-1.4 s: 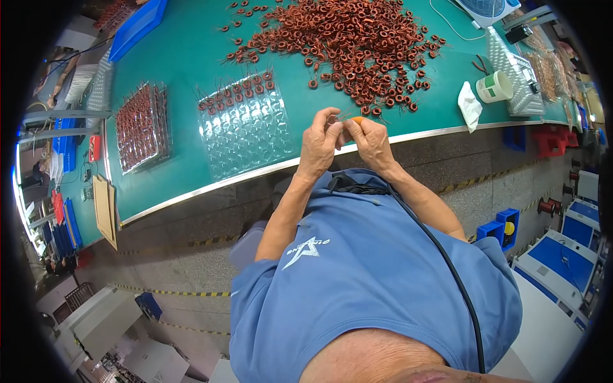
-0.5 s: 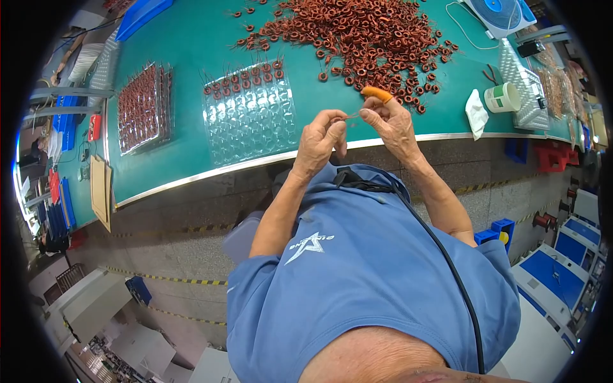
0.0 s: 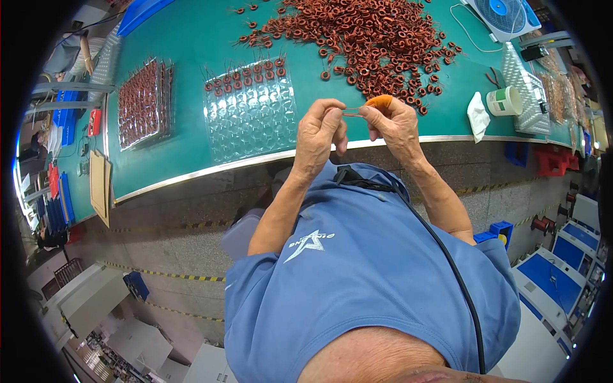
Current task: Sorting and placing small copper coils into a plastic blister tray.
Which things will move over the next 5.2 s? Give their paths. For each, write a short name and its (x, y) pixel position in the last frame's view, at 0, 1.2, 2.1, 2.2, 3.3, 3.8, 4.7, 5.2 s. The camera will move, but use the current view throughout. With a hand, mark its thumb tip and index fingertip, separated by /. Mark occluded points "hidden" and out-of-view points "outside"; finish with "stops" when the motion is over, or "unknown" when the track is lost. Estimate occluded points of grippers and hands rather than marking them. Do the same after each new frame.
copper wire ring coil: (336, 113) (346, 125) (334, 119) (333, 119) (222, 86) (213, 97) stops
left hand: (337, 110)/(345, 108) (352, 138)/(348, 121) (338, 117)/(344, 111) (337, 117)/(344, 113) (251, 157)/(253, 149) (255, 171)/(255, 164) (269, 174)/(268, 166) (216, 118)/(210, 117)
right hand: (363, 110)/(362, 110) (362, 110)/(362, 122) (347, 108)/(344, 98) (346, 107)/(344, 97) (225, 87)/(225, 84) (213, 91)/(211, 88) (234, 78)/(234, 73) (332, 86)/(328, 76)

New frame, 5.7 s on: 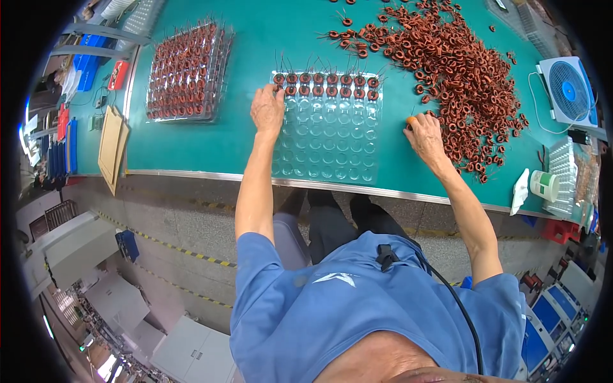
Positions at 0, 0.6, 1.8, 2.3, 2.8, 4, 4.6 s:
copper wire ring coil: hidden (413, 130) (398, 152) (411, 179) (408, 180) (416, 188) (419, 190)
left hand: (282, 92)/(275, 89) (282, 90)/(274, 91) (391, 149)/(400, 150) (419, 182)/(417, 168) (416, 183)/(415, 169) (423, 191)/(430, 179) (421, 196)/(426, 184)
right hand: (407, 131)/(410, 121) (410, 134)/(414, 123) (413, 161)/(430, 141) (424, 164)/(417, 166) (429, 180)/(436, 178) (445, 176)/(435, 172) (450, 180)/(436, 185)

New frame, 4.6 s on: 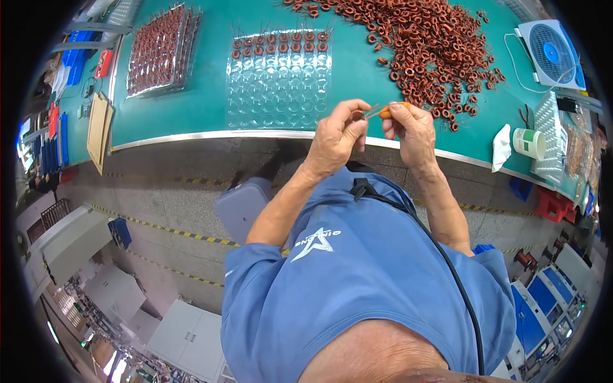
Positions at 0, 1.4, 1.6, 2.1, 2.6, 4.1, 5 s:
copper wire ring coil: (357, 118) (364, 131) (365, 127) (369, 129) (367, 140) (291, 113) (320, 59)
left hand: (361, 123)/(365, 111) (365, 134)/(369, 133) (364, 129)/(370, 128) (369, 136)/(367, 120) (362, 154)/(359, 144) (287, 114)/(288, 105) (285, 139)/(288, 133)
right hand: (393, 106)/(381, 114) (384, 119)/(382, 113) (386, 113)/(383, 109) (381, 119)/(377, 127) (373, 132)/(374, 138) (299, 100)/(299, 97) (387, 73)/(386, 54)

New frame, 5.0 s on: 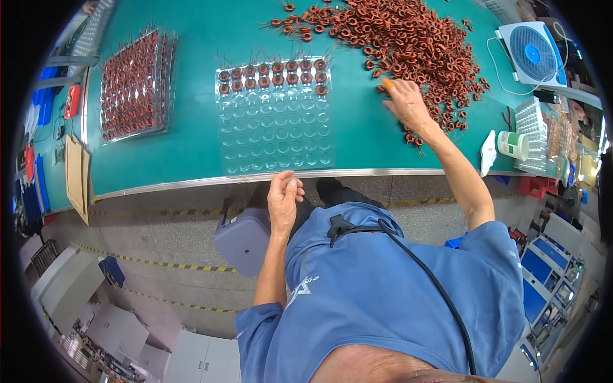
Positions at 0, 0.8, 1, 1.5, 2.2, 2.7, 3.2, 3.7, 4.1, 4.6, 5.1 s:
copper wire ring coil: (381, 88) (398, 133) (396, 144) (405, 153) (406, 159) (395, 157) (395, 168) (395, 179) (387, 174) (376, 167) (394, 175)
left hand: (293, 180)/(293, 172) (393, 131)/(394, 122) (392, 135)/(397, 134) (408, 160)/(409, 148) (410, 161)/(411, 157) (400, 164)/(403, 153) (399, 172)/(401, 160) (394, 175)/(397, 174) (387, 168)/(392, 170) (383, 169)/(385, 160) (394, 183)/(392, 165)
right hand: (385, 99)/(385, 80) (400, 123)/(396, 111) (409, 153)/(411, 122) (416, 143)/(412, 142) (427, 147)/(414, 147) (411, 151)/(400, 148) (416, 178)/(414, 170) (410, 171)/(407, 156) (405, 164)/(401, 165) (416, 156)/(405, 155) (405, 164)/(397, 174)

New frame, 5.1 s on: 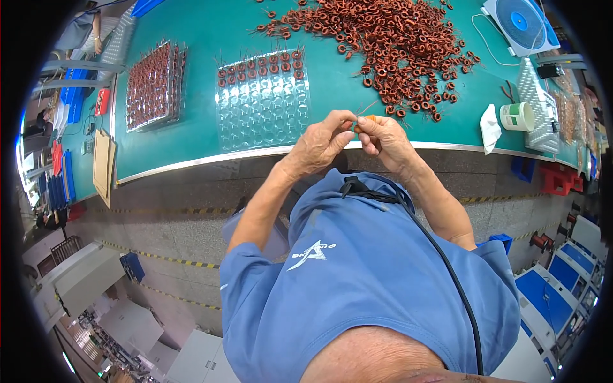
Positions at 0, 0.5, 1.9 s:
left hand: (350, 133)/(349, 118) (342, 155)/(345, 140) (339, 123)/(349, 123)
right hand: (362, 116)/(359, 129) (355, 129)/(358, 141) (349, 116)/(355, 104)

